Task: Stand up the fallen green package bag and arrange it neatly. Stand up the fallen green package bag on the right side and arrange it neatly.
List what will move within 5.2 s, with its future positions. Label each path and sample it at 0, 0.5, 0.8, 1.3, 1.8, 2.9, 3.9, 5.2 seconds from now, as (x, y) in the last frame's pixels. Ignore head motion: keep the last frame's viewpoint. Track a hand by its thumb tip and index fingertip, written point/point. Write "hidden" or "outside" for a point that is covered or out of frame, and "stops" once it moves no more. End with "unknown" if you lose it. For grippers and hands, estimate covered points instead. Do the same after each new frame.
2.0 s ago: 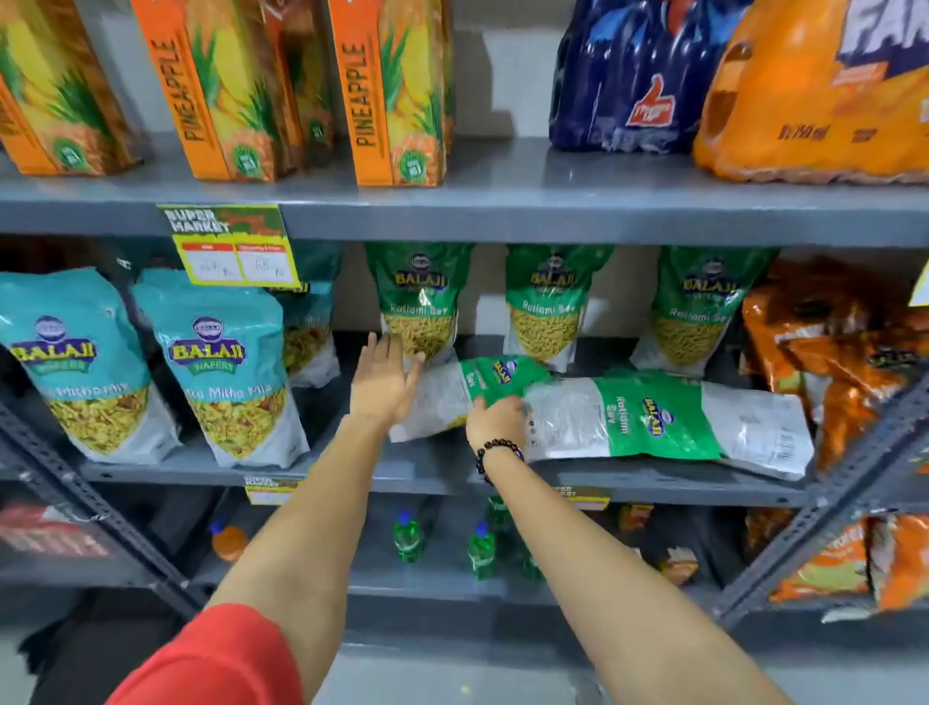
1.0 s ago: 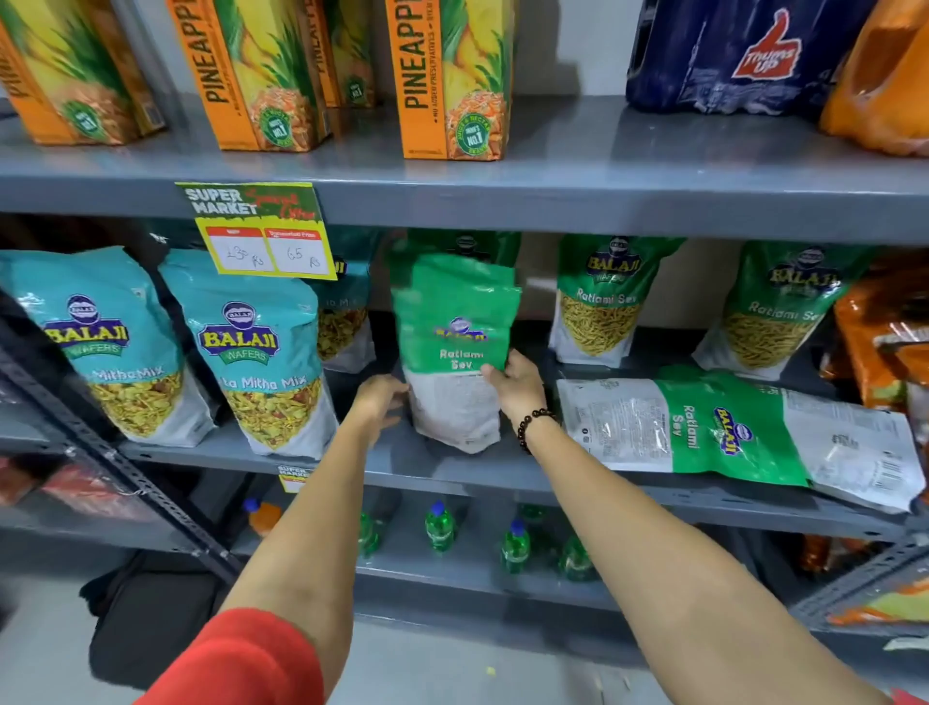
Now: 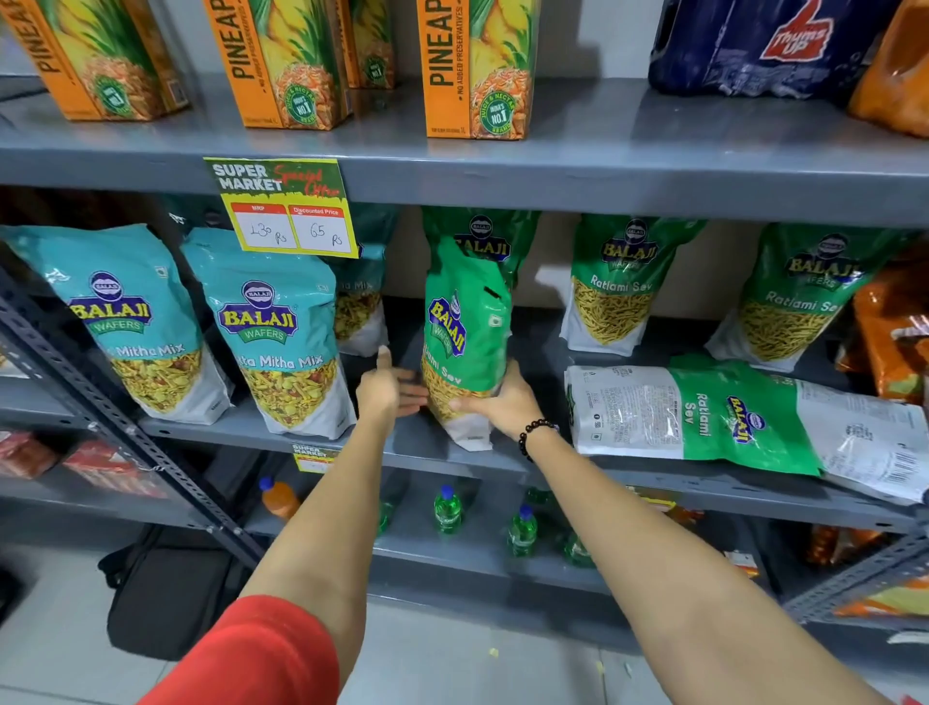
green Balaji Ratlami Sev bag: (466, 340) (464, 333) (459, 338) (449, 358) (447, 357) stops
green Balaji Ratlami Sev bag: (690, 414) (690, 414) (690, 414) (690, 414) (682, 414) (663, 378) (620, 338) (629, 351)
left hand: (384, 351)/(416, 377) (447, 392)/(426, 363) (443, 392)/(417, 371) (429, 411)/(407, 389) (467, 437)/(425, 432) (654, 326)/(623, 348) (543, 337)/(554, 365) (629, 388)/(577, 364)
right hand: (445, 406)/(487, 366) (494, 389)/(505, 365) (469, 391)/(490, 370) (462, 409)/(484, 390) (559, 396)/(584, 396) (727, 373)/(726, 374) (674, 409)/(687, 376) (646, 392)/(657, 363)

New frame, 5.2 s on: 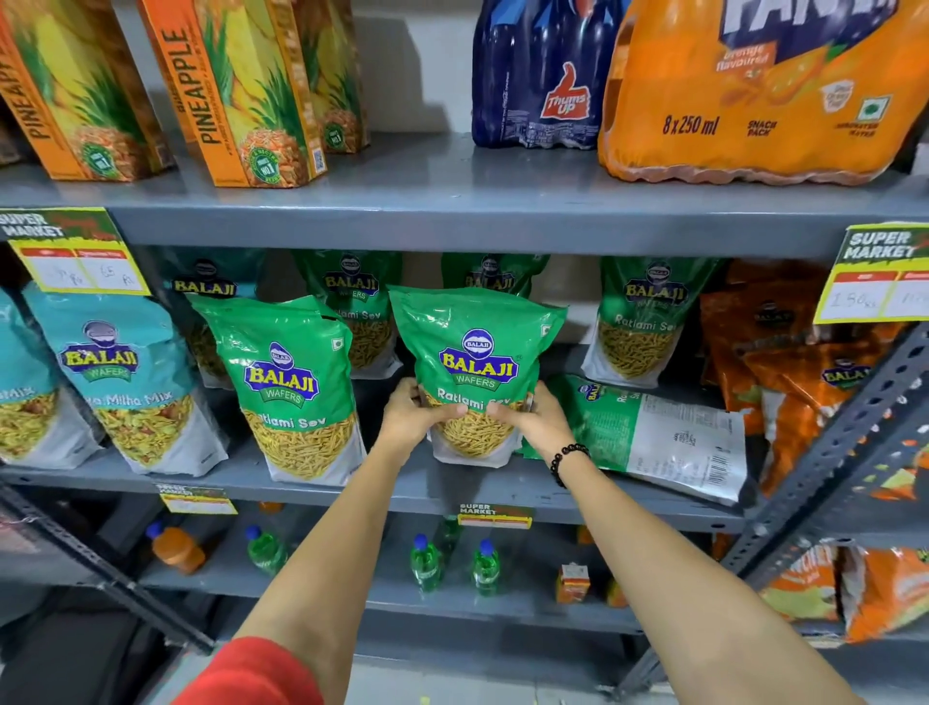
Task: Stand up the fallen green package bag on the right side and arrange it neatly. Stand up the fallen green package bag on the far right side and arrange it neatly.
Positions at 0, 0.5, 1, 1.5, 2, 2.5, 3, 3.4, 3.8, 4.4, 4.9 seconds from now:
green Balaji Ratlami Sev bag: (476, 375) (473, 403) (470, 397) stops
green Balaji Ratlami Sev bag: (643, 436) (643, 436) (643, 436) (637, 440) (633, 432) (646, 389) (645, 360) (666, 375) (677, 367) (678, 366) (686, 387)
left hand: (469, 409)/(434, 389) (464, 436)/(422, 411) (475, 460)/(423, 465) (631, 440)/(592, 454) (597, 417)/(586, 437) (569, 373)/(566, 391) (595, 342)/(593, 362) (594, 357)/(635, 390) (590, 346)/(598, 366) (663, 389)/(640, 371) (666, 406)/(638, 390)
right hand: (482, 412)/(504, 385) (484, 439)/(503, 406) (531, 428)/(562, 411) (668, 417)/(663, 420) (650, 387)/(654, 380) (700, 380)/(672, 373) (685, 417)/(687, 401) (661, 413)/(697, 394) (727, 402)/(731, 406) (682, 398)/(696, 378) (694, 417)/(703, 405)

